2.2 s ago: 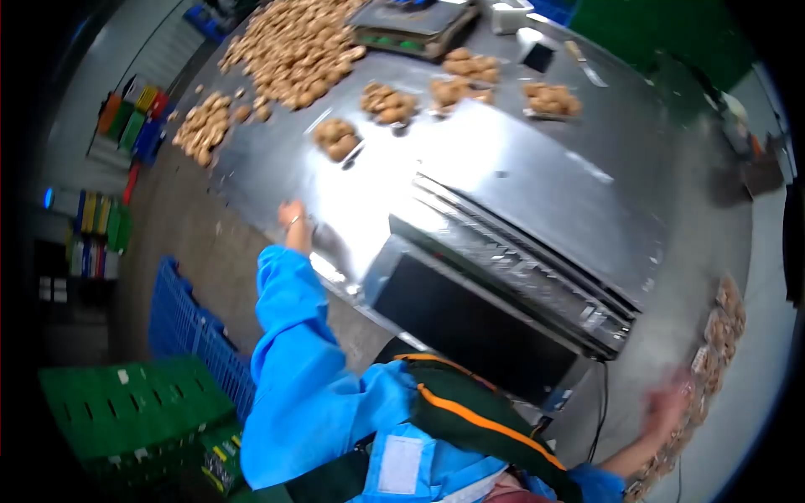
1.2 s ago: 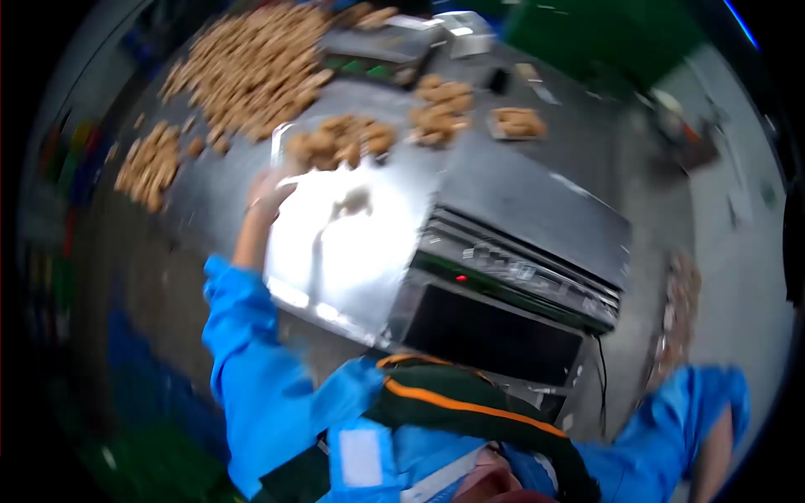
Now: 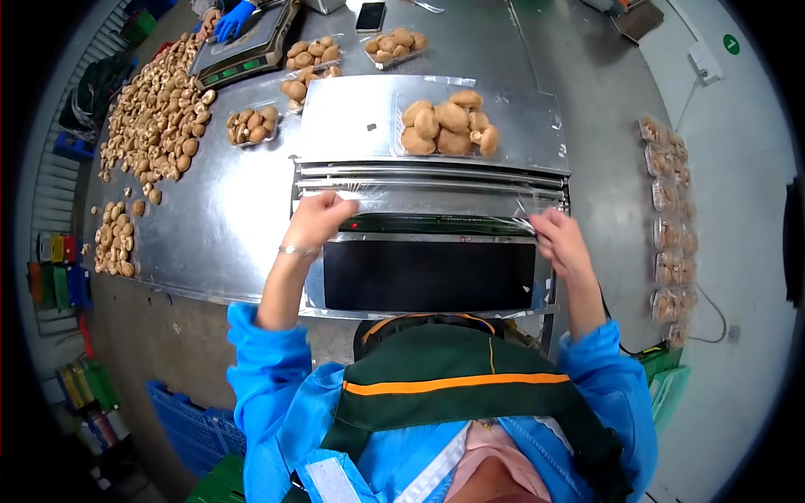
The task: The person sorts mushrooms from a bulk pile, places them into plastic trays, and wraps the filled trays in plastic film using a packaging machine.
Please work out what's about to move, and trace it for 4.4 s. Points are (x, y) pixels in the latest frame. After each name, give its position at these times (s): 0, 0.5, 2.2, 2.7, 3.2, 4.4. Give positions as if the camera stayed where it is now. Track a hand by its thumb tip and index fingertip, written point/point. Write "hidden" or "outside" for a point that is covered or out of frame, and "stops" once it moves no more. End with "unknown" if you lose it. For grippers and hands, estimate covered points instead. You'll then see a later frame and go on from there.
clear tray of mushrooms: (448, 127) (448, 127) (433, 331) (465, 333) (636, 360) hidden
clear plastic wrapping film: (438, 205) (440, 115) (431, 202) stops
left hand: (355, 197)/(342, 221) (398, 55)/(409, 62) (345, 311)/(355, 320) (407, 268)/(446, 267) (595, 305)/(604, 288) (180, 197)/(176, 190)
right hand: (540, 211)/(539, 227) (485, 61)/(476, 63) (527, 330)/(529, 329) (513, 368)/(495, 339) (654, 367)/(651, 367) (627, 239)/(625, 230)

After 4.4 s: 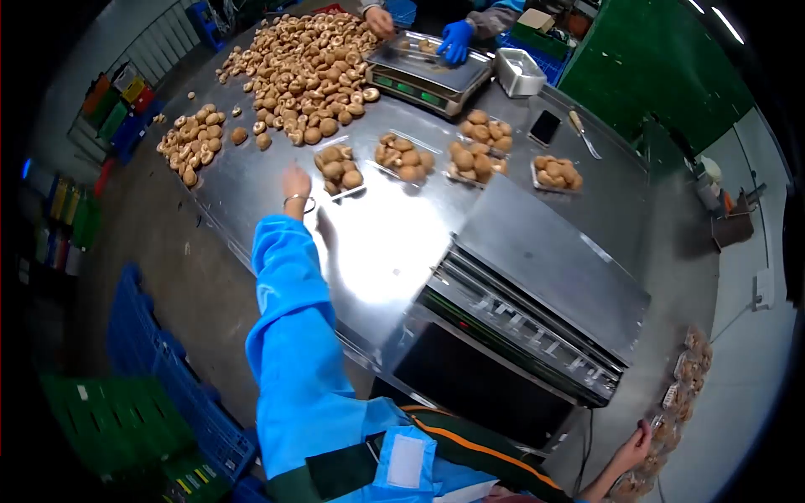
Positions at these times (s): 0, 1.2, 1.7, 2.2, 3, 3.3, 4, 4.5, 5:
clear tray of mushrooms: (338, 170) (532, 214) (574, 273) (574, 287) (574, 287) (574, 287) (532, 402) (502, 396) (442, 422)
clear plastic wrapping film: (522, 333) (522, 333) (522, 333) (522, 333) (540, 379) (566, 270) (522, 339) stops
left hand: (300, 170)/(298, 160) (504, 211)/(498, 201) (583, 271)/(587, 247) (557, 314)/(577, 269) (510, 331)/(480, 358) (586, 215)/(581, 223) (509, 371)/(513, 362) (464, 333)/(464, 346) (446, 410)/(447, 414)
right hand: (640, 429)/(642, 421) (543, 258)/(569, 218) (587, 301)/(603, 264) (610, 338)/(638, 314) (657, 429)/(650, 441) (624, 256)/(613, 256) (593, 405)/(572, 385) (546, 430)/(534, 434) (441, 438)/(441, 425)

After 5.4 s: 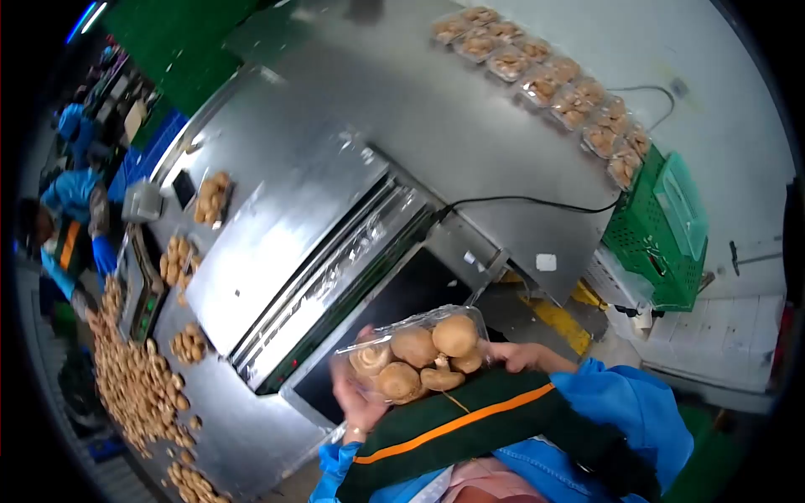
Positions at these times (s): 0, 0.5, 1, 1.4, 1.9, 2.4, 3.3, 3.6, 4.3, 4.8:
clear tray of mushrooms: (415, 356) (447, 73) (420, 51) stops
clear tray of mushrooms: (190, 343) (190, 343) (190, 343) (190, 343) (195, 339) (160, 365) (251, 262) (256, 255) (256, 255) (261, 262)
clear plastic wrapping film: (333, 287) (333, 287) (333, 287) (333, 287) (333, 287) (333, 287) (333, 287) (329, 285) (228, 216) (301, 275)
left hand: (335, 355)/(374, 328) (338, 248)/(296, 218) (240, 371)/(220, 383) (218, 429)/(212, 432) (187, 365)/(189, 363) (163, 390)/(164, 393) (242, 310)/(230, 309) (264, 347)/(257, 359) (143, 291)/(147, 281) (202, 282)/(226, 268)
right hand: (480, 371)/(444, 335) (466, 59)/(456, 66) (436, 47)/(438, 49) (429, 78)/(426, 73) (557, 176)/(549, 169) (195, 311)/(188, 298) (255, 263)/(231, 248) (360, 237)/(378, 224) (228, 121)/(217, 131) (257, 209)/(271, 222)

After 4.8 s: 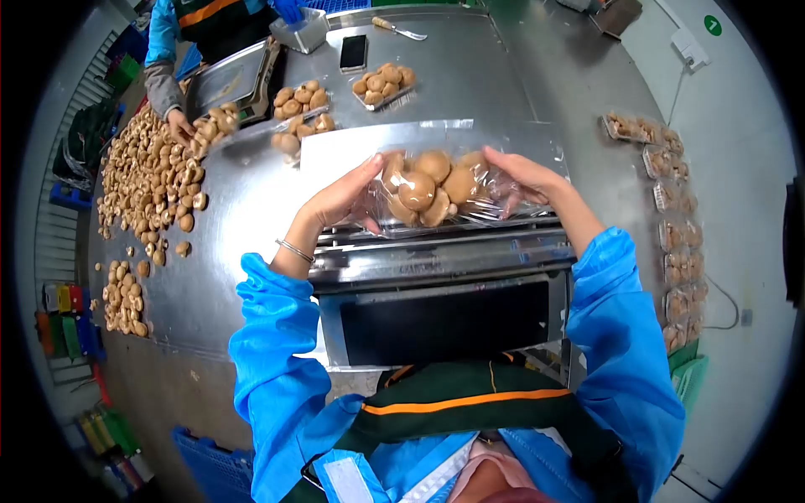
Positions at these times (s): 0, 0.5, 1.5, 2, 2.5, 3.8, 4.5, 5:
clear tray of mushrooms: (434, 187) (446, 318) (478, 373) (646, 183) (630, 163) stops
clear tray of mushrooms: (214, 128) (214, 128) (214, 128) (214, 128) (214, 128) (199, 162) (453, 179) (453, 179)
clear plastic wrapping film: (434, 220) (449, 256) stops
left hand: (381, 157)/(399, 162) (368, 327)/(381, 327) (430, 327)/(459, 327) (509, 246)/(514, 205) (210, 386)/(195, 383) (197, 182)/(194, 185) (331, 275)/(307, 252) (335, 346)/(320, 335)
right hand: (488, 149)/(473, 165) (512, 297)/(497, 298) (532, 403)/(509, 365) (667, 191)/(656, 183) (633, 185)/(646, 174) (599, 262)/(598, 257) (601, 311)/(610, 300) (563, 324)/(564, 316)

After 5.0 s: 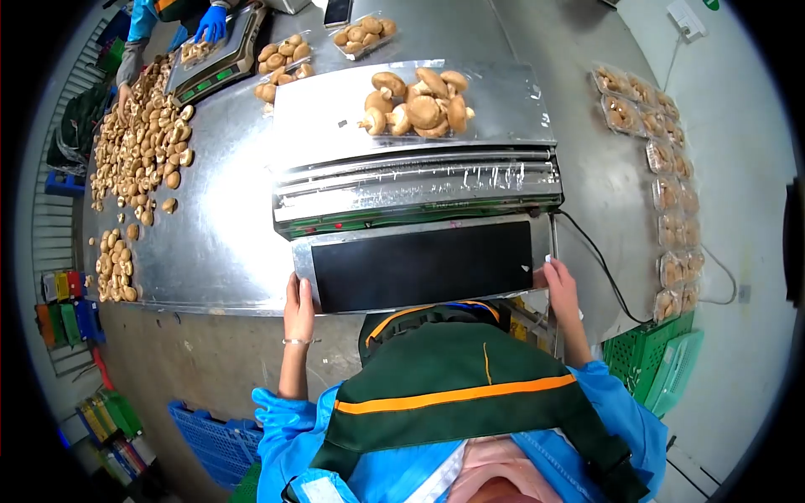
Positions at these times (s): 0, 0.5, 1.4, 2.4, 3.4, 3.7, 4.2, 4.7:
clear tray of mushrooms: (416, 104) (418, 106) (421, 105) (421, 105) (429, 258) (429, 259) (409, 328) (638, 205)
clear plastic wrapping film: (421, 185) (421, 185) (426, 191) (436, 129) (421, 189) stops
left hand: (304, 282)/(291, 273) (372, 139)/(366, 114) (319, 215)/(306, 203) (223, 98)/(227, 117) (345, 269)/(366, 257) (344, 241)/(352, 252) (375, 305)/(381, 304) (490, 199)/(498, 179)
right hand: (546, 267)/(548, 260) (452, 95)/(460, 67) (540, 166)/(551, 167) (610, 85)/(612, 86) (491, 230)/(477, 223) (508, 265)/(504, 278) (435, 328)/(433, 307) (667, 222)/(642, 195)

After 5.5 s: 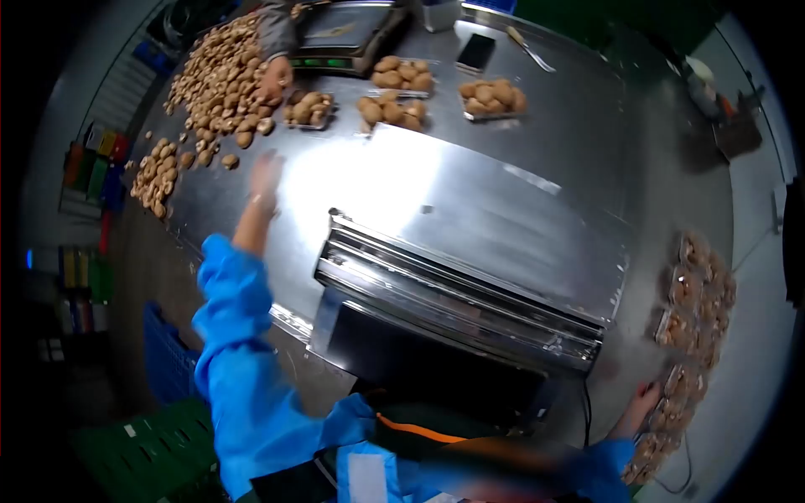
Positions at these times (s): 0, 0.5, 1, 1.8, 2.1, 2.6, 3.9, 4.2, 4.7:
clear tray of mushrooms: (309, 111) (317, 111) (310, 116) (302, 116) (310, 116) (295, 103) (514, 244) (514, 241) (520, 242)
left hand: (279, 159)/(271, 151) (279, 122)/(280, 122) (278, 132)/(279, 133) (286, 98)/(290, 94) (284, 100)/(282, 96) (264, 120)/(263, 120) (496, 238)/(504, 217) (483, 258)/(493, 228) (488, 254)/(505, 223)
right hand: (646, 383)/(653, 381) (572, 492)/(572, 491) (603, 425)/(603, 421) (608, 419)/(612, 409) (605, 402)/(620, 386) (548, 332)/(564, 318) (515, 286)/(535, 229) (529, 255)/(522, 236) (529, 283)/(550, 238)

